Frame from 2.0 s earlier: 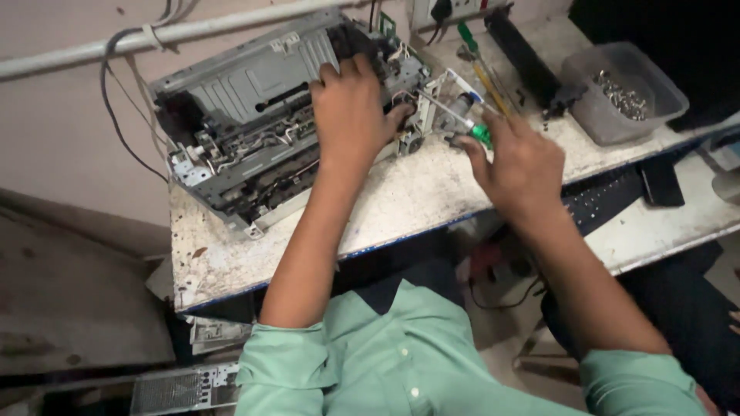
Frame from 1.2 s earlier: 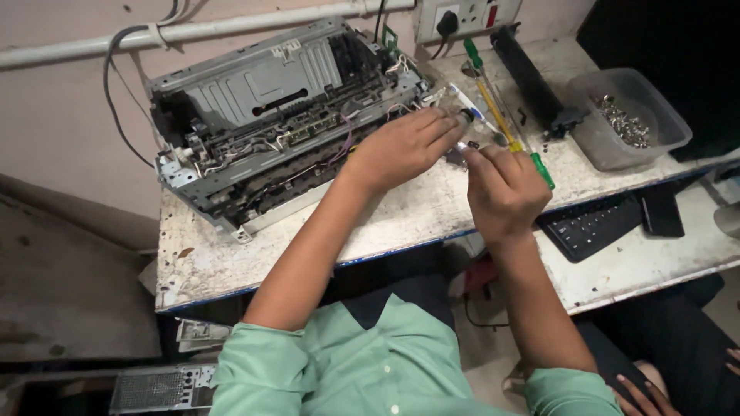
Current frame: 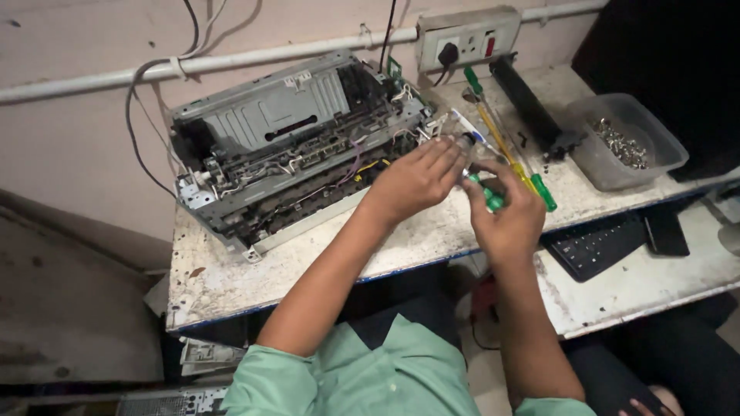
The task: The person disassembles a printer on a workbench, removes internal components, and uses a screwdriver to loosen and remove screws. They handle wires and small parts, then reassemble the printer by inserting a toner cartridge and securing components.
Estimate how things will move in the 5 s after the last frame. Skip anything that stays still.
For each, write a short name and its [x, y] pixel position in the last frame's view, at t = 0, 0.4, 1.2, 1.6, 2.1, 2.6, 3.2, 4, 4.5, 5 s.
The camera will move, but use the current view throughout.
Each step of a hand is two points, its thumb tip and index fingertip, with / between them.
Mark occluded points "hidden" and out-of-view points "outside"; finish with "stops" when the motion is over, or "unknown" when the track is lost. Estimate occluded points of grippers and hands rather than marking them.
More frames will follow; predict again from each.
grey open printer chassis: [303, 153] [303, 153] [302, 151] [301, 151] [303, 151] [300, 150] [306, 147] [327, 145] [307, 135] [308, 141]
screwdriver with thick green handle: [474, 180] [469, 179] [457, 178] [464, 177] [471, 175] [513, 145] [528, 143] [403, 211] [418, 179] [391, 248]
left hand: [445, 173]/[457, 150] [441, 174]/[455, 151] [418, 141]/[414, 116] [412, 140]/[418, 118] [411, 139]/[413, 122] [404, 145]/[403, 122] [358, 183]/[366, 176] [155, 177]/[228, 155] [227, 209]/[270, 160] [253, 220]/[288, 169]
right hand: [465, 180]/[482, 159] [470, 186]/[489, 152] [459, 188]/[470, 163] [461, 187]/[479, 156] [480, 180]/[483, 183] [496, 160]/[522, 153] [505, 164]/[537, 144] [406, 228]/[406, 205] [415, 191]/[417, 167] [401, 265]/[396, 237]

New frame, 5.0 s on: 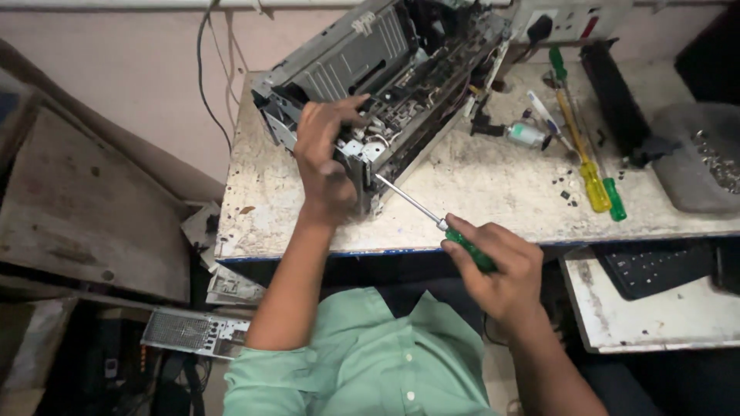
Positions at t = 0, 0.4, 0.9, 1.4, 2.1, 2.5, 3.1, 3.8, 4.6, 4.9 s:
left hand: [325, 170]/[358, 124] [330, 166]/[358, 120] [331, 163]/[358, 123] [341, 168]/[361, 123] [414, 199]/[424, 170] [423, 221]/[432, 200] [415, 215]/[421, 196] [424, 212]/[429, 197] [365, 192]/[370, 170] [377, 188]/[379, 163]
right hand: [450, 245]/[452, 216] [444, 244]/[447, 217] [444, 244]/[449, 217] [445, 255]/[431, 234] [449, 243]/[447, 220] [444, 242]/[464, 209] [450, 241]/[457, 220] [460, 232]/[464, 217] [456, 227]/[462, 203] [445, 242]/[466, 201]

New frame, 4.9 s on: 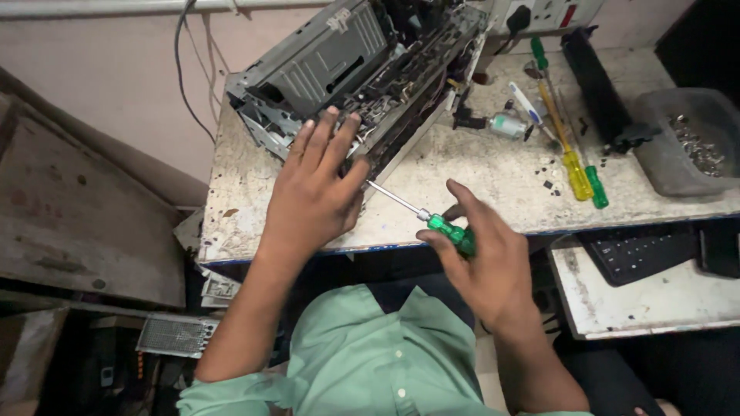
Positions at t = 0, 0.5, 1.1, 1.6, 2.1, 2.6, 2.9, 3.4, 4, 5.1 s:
grey open printer chassis: [358, 90] [357, 93] [348, 92] [348, 92] [348, 84] [340, 99] [339, 96] [339, 93] [341, 96] [341, 101]
screwdriver with thick green handle: [425, 216] [426, 226] [587, 141] [603, 121] [564, 135] [553, 147] stops
small black plastic part: [469, 120] [469, 120] [469, 120] [469, 120] [469, 120] [469, 120] [488, 163] [495, 159] stops
left hand: [358, 186]/[359, 161] [356, 186]/[357, 163] [384, 191]/[388, 181] [527, 167]/[526, 167] [413, 75]/[407, 28] [374, 126]/[354, 58] [374, 134]/[323, 89] [375, 133]/[323, 90] [362, 135]/[313, 95] [357, 137]/[322, 90]
right hand: [427, 236]/[446, 194] [417, 235]/[429, 207] [577, 127]/[589, 121] [585, 127]/[596, 123] [547, 144]/[560, 128] [542, 138]/[551, 132] [477, 189]/[483, 159] [482, 180]/[494, 155] [407, 145]/[416, 132] [381, 103]/[395, 101]

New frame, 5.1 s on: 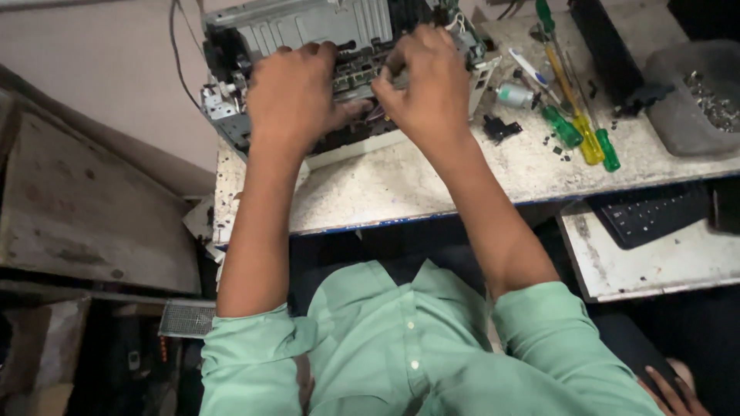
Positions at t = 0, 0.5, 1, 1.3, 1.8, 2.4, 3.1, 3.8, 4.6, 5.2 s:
grey open printer chassis: [345, 75] [343, 76] [346, 70] [345, 75] [342, 71] [341, 74] [344, 72] [340, 78] [326, 89] [322, 89]
left hand: [363, 112]/[324, 65] [356, 108]/[316, 66] [353, 113]/[316, 68] [354, 112]/[317, 68] [359, 111]/[323, 67] [352, 111]/[317, 67] [351, 110]/[317, 66] [364, 115]/[316, 71] [356, 126]/[326, 115] [411, 139]/[333, 107]
right hand: [385, 75]/[400, 72] [382, 76]/[391, 60] [381, 77]/[389, 63] [384, 84]/[391, 60] [381, 75]/[392, 61] [384, 61]/[390, 60] [388, 58]/[395, 56] [496, 101]/[514, 83] [425, 146]/[448, 108] [352, 115]/[342, 62]

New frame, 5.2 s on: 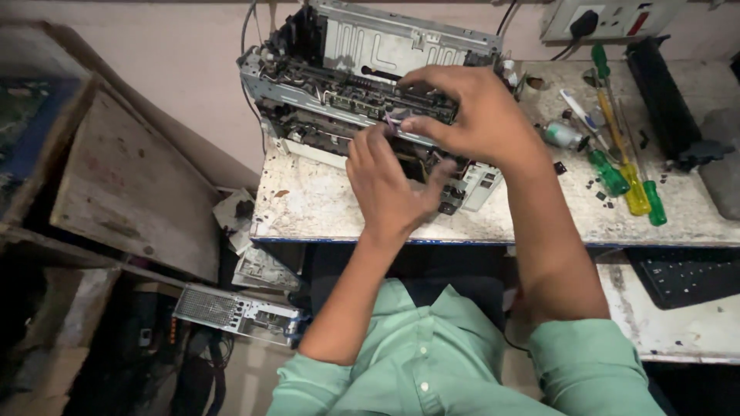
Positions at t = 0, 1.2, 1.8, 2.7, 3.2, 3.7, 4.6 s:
left hand: [454, 163]/[384, 122] [440, 143]/[394, 125] [421, 140]/[381, 127] [422, 153]/[386, 130] [418, 159]/[380, 136] [397, 132]/[381, 134] [472, 183]/[391, 137]
right hand: [401, 133]/[401, 82] [405, 134]/[409, 105] [404, 136]/[409, 105] [400, 137]/[404, 107] [404, 139]/[407, 105] stops

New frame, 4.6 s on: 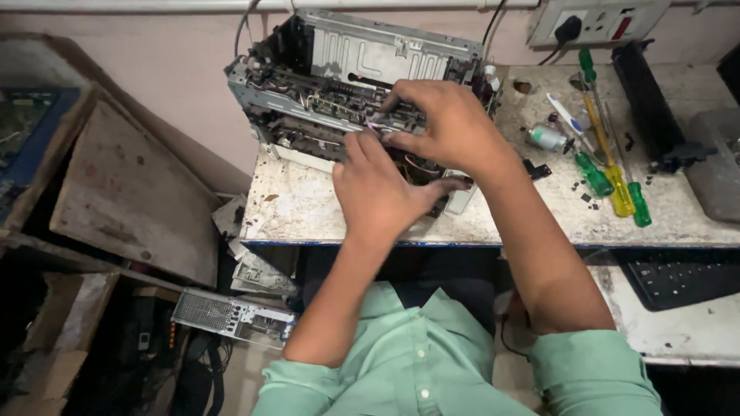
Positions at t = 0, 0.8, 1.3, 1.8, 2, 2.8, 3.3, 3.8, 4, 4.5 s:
grey open printer chassis: [364, 106] [363, 111] [361, 108] [361, 108] [362, 108] [370, 120] [379, 126] [371, 143] [362, 143] [360, 130]
left hand: [456, 186]/[376, 142] [463, 172]/[398, 144] [360, 175]/[352, 181] [354, 148]/[347, 128] [428, 104]/[404, 67] [393, 159]/[368, 126] [408, 158]/[380, 130] [437, 179]/[398, 160] [436, 167]/[403, 154] [454, 148]/[422, 133]
right hand: [390, 142]/[392, 107] [403, 143]/[393, 105] [413, 101]/[423, 64] [511, 73]/[512, 65] [505, 80]/[493, 59] [472, 164]/[491, 132] [441, 214]/[454, 189] [482, 226]/[482, 210] [493, 205]/[491, 193] [487, 162]/[505, 148]

